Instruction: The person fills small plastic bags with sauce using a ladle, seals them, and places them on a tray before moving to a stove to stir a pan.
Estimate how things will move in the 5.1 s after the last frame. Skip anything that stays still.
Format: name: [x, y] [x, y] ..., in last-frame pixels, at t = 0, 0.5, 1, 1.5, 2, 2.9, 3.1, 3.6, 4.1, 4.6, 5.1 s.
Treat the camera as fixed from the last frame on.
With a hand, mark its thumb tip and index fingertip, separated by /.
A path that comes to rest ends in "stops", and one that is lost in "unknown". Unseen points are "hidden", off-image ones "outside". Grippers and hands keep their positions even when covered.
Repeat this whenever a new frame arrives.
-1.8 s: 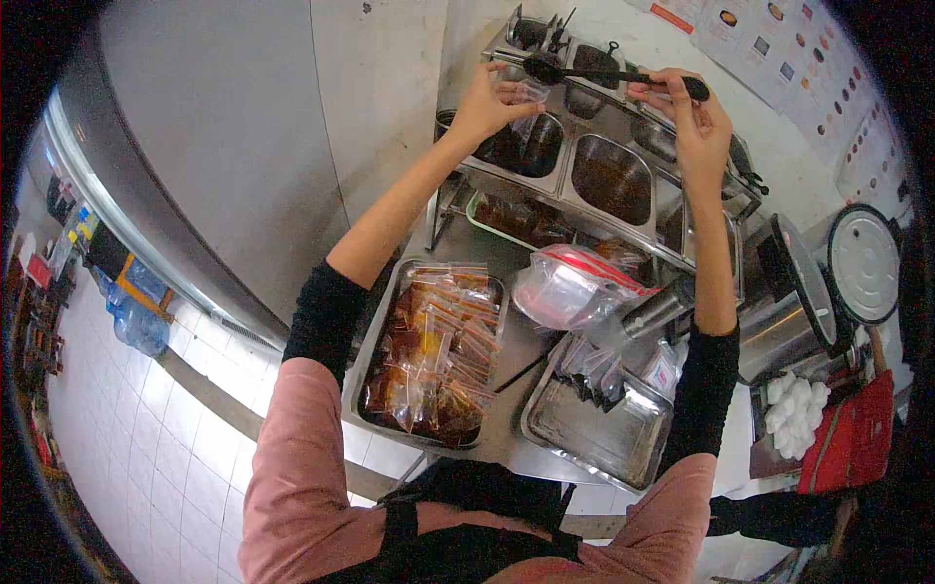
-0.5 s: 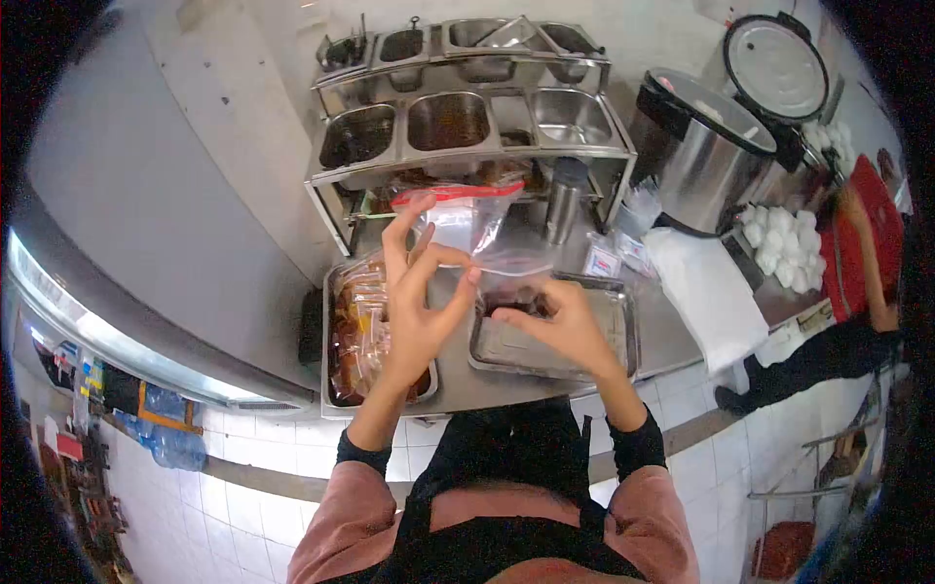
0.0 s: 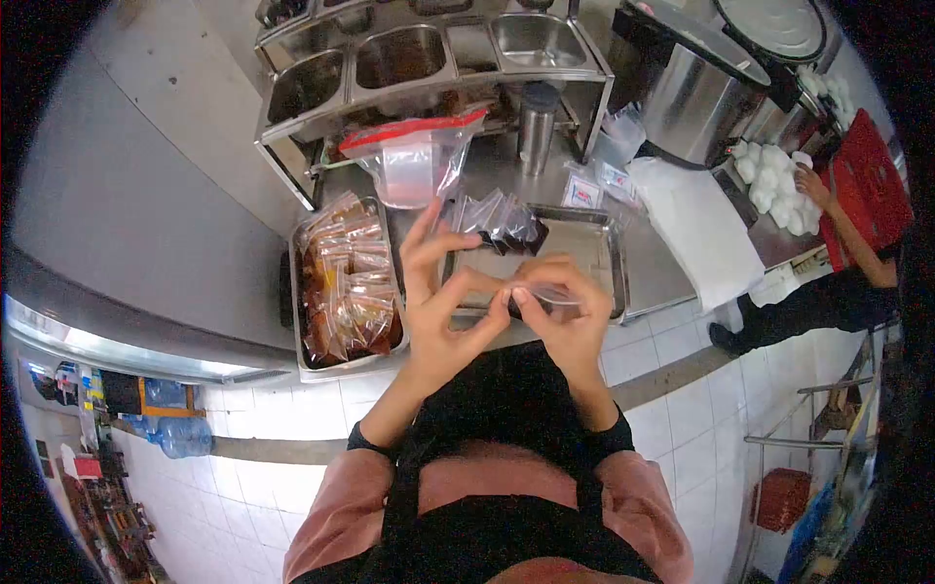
small clear zip bag: [535, 299] [553, 296] [544, 227] stops
small clear zip bag: hidden hidden [622, 132] [525, 267] [515, 310] [505, 317] [512, 317] [518, 316] [445, 305] [297, 268] [274, 282]
left hand: [502, 290]/[494, 291] [483, 279]/[484, 274] [463, 308]/[468, 294] [498, 274]/[505, 265] [509, 318]/[506, 310] [495, 329]/[493, 315] [501, 343]/[503, 321] [500, 329]/[492, 321] [455, 328]/[436, 267] [329, 282]/[286, 242] [295, 288]/[259, 260]
right hand: [516, 290]/[522, 281] [572, 288]/[574, 280] [623, 133]/[629, 127] [556, 268]/[560, 266] [522, 297]/[529, 280] [507, 327]/[509, 319] [510, 331]/[511, 320] [532, 322]/[537, 318] [463, 314]/[453, 280] [286, 242]/[275, 214] [298, 48]/[312, 56]

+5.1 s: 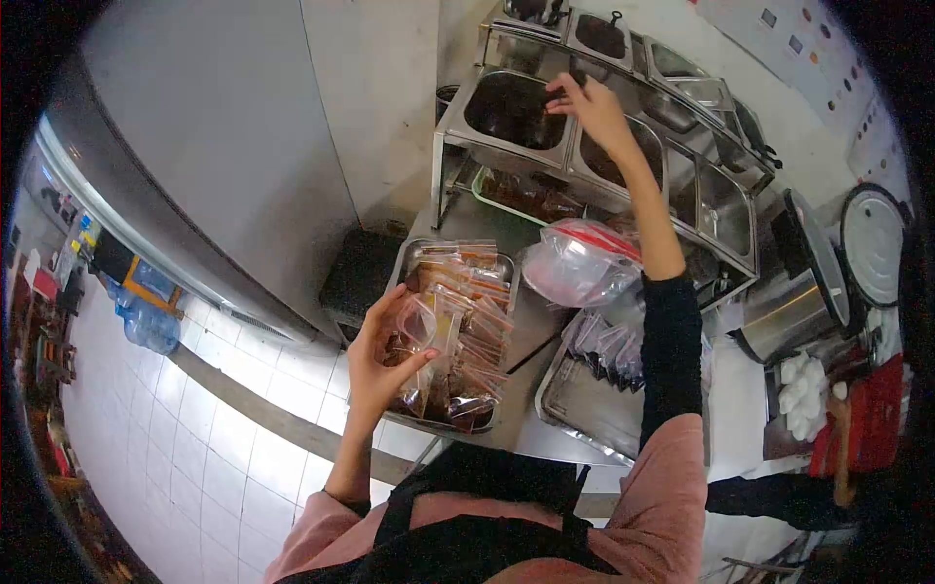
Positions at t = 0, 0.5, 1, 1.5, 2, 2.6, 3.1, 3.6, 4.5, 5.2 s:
black long-handled ladle: [557, 108] [558, 116] [583, 91] [601, 39] [602, 40] [608, 27] [606, 27] [610, 31] [582, 102] [635, 185]
small clear zip bag: [413, 330] [400, 318] [439, 130] [518, 95] [515, 87] [517, 81] [518, 79] [519, 77] [496, 67] [641, 319]
left hand: [440, 353]/[402, 291] [422, 341]/[387, 279] [463, 144]/[422, 84] [537, 95]/[493, 50] [535, 84]/[489, 45] [538, 78]/[489, 39] [540, 75]/[492, 33] [540, 76]/[494, 36] [499, 56]/[469, 30] [661, 305]/[661, 299]
right hand: [559, 76]/[557, 90] [602, 106]/[591, 109] [641, 101]/[630, 98] [675, 59]/[661, 57] [683, 49]/[666, 51] [693, 32]/[674, 32] [688, 28]/[667, 25] [691, 33]/[670, 28] [611, 87]/[598, 90] [636, 363]/[641, 336]

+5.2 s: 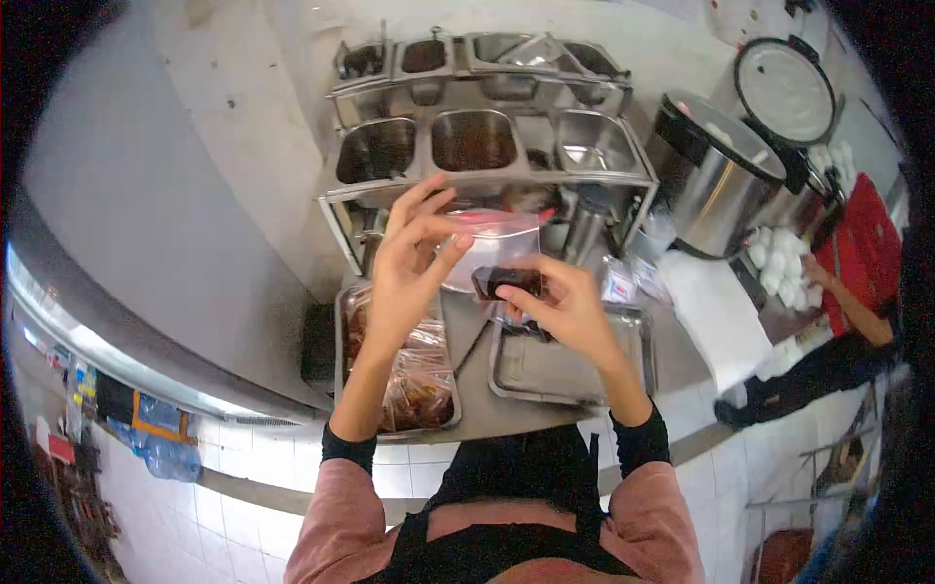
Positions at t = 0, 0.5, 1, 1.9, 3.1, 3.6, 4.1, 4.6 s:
small clear zip bag: [504, 263] [589, 388] [610, 371] [613, 362] [592, 325] stops
small clear zip bag: hidden hidden hidden hidden hidden hidden [673, 297] [601, 424]
left hand: [467, 236]/[469, 232] [597, 377]/[598, 371] [616, 349]/[614, 342] [625, 343]/[625, 334] [570, 314]/[569, 300] [576, 353]/[580, 338] [572, 376]/[572, 360] [599, 414]/[595, 405]
right hand: [504, 297]/[502, 274] [607, 379]/[610, 371] [648, 370]/[653, 366] [635, 351]/[641, 342] [666, 313]/[669, 307] [653, 315]/[658, 312] [679, 312]/[681, 307] [614, 424]/[610, 416]

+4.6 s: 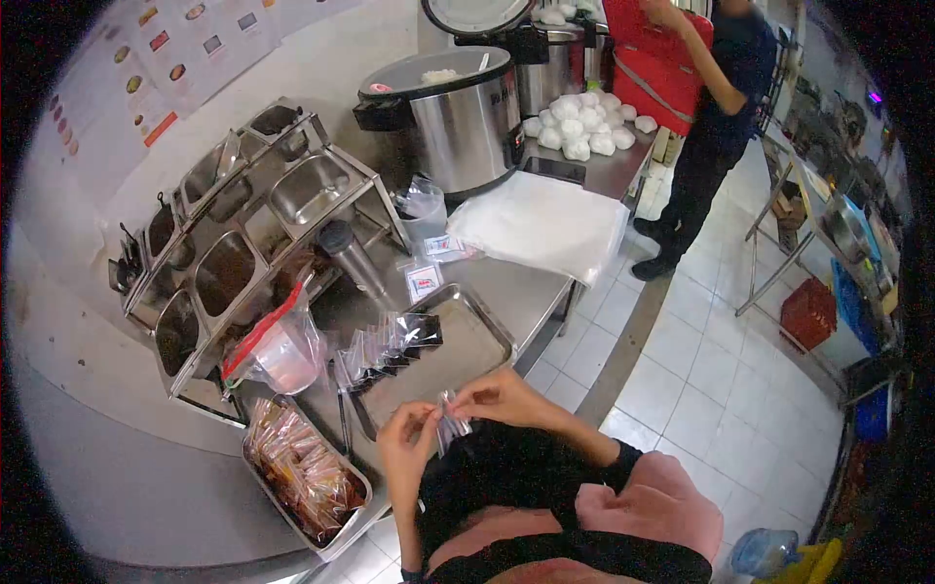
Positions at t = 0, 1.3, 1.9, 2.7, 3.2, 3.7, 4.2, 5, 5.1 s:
small clear zip bag: [451, 420] [409, 413] [411, 410] [395, 398] [386, 377] [389, 379] [384, 375] [401, 387] [403, 396]
left hand: [441, 416]/[433, 410] [410, 420]/[411, 425] [418, 418]/[414, 419] [401, 409]/[393, 407] [400, 404]/[396, 405] [408, 410]/[395, 401] [395, 402]/[386, 394] [408, 404]/[409, 402] [406, 406]/[408, 407]
right hand: [461, 414]/[458, 407] [419, 422]/[418, 412] [421, 417]/[423, 408] [404, 410]/[406, 404] [405, 399]/[407, 399] [406, 400]/[408, 397] [401, 399]/[405, 395] [414, 396]/[415, 395] [414, 399]/[417, 399]

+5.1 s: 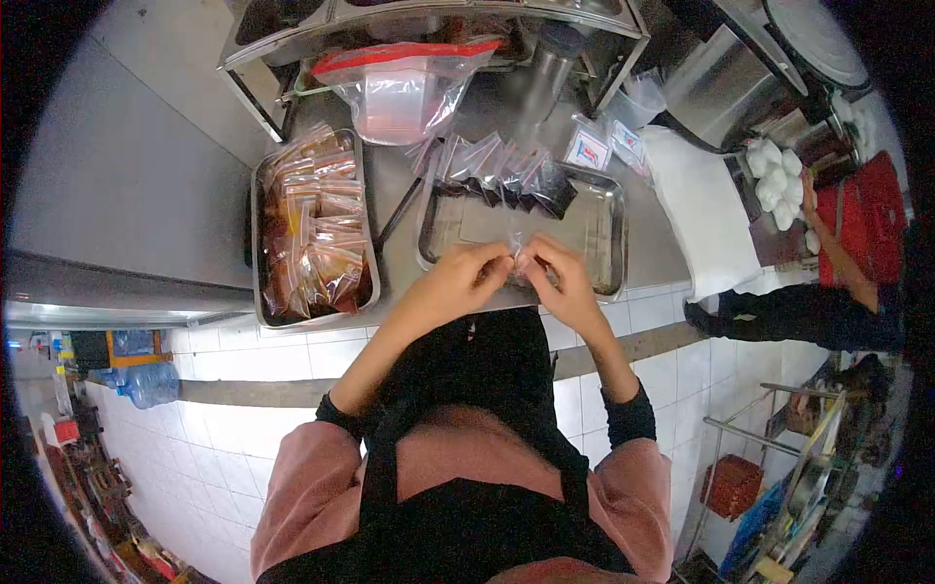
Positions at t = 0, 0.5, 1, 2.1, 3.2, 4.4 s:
small clear zip bag: [516, 251] [483, 234] [402, 242] [213, 141] [239, 11] outside
left hand: [512, 265]/[507, 265] [494, 270]/[478, 263] [406, 278]/[390, 206] [238, 147]/[193, 110] outside outside
right hand: [525, 264]/[526, 265] [507, 262]/[502, 246] [419, 259]/[410, 212] outside outside outside

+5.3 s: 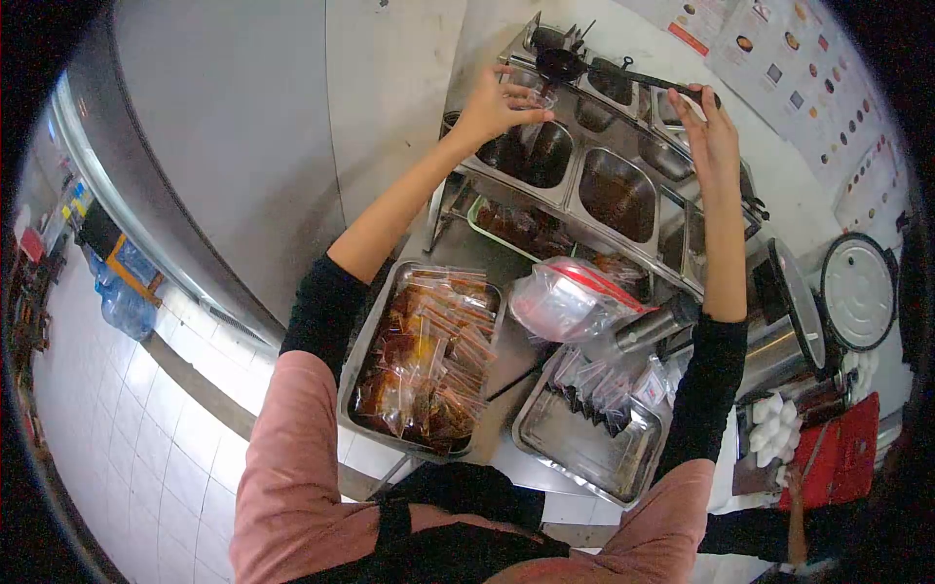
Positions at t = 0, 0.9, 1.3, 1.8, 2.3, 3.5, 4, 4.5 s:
small clear zip bag: [535, 115] [534, 115] [533, 114] [532, 118] [532, 119] [562, 206] [586, 464] [633, 506]
left hand: [551, 117]/[509, 72] [553, 117]/[509, 66] [551, 119]/[512, 71] [548, 121]/[507, 74] [547, 122]/[507, 73] [565, 189]/[555, 138] [570, 461]/[582, 441] [618, 497]/[627, 494]
right hand: [711, 89]/[691, 88] [709, 91]/[687, 88] [710, 94]/[690, 91] [710, 98]/[690, 96] [709, 103]/[690, 100] [543, 289]/[542, 244] [567, 483]/[572, 460] [621, 506]/[629, 496]

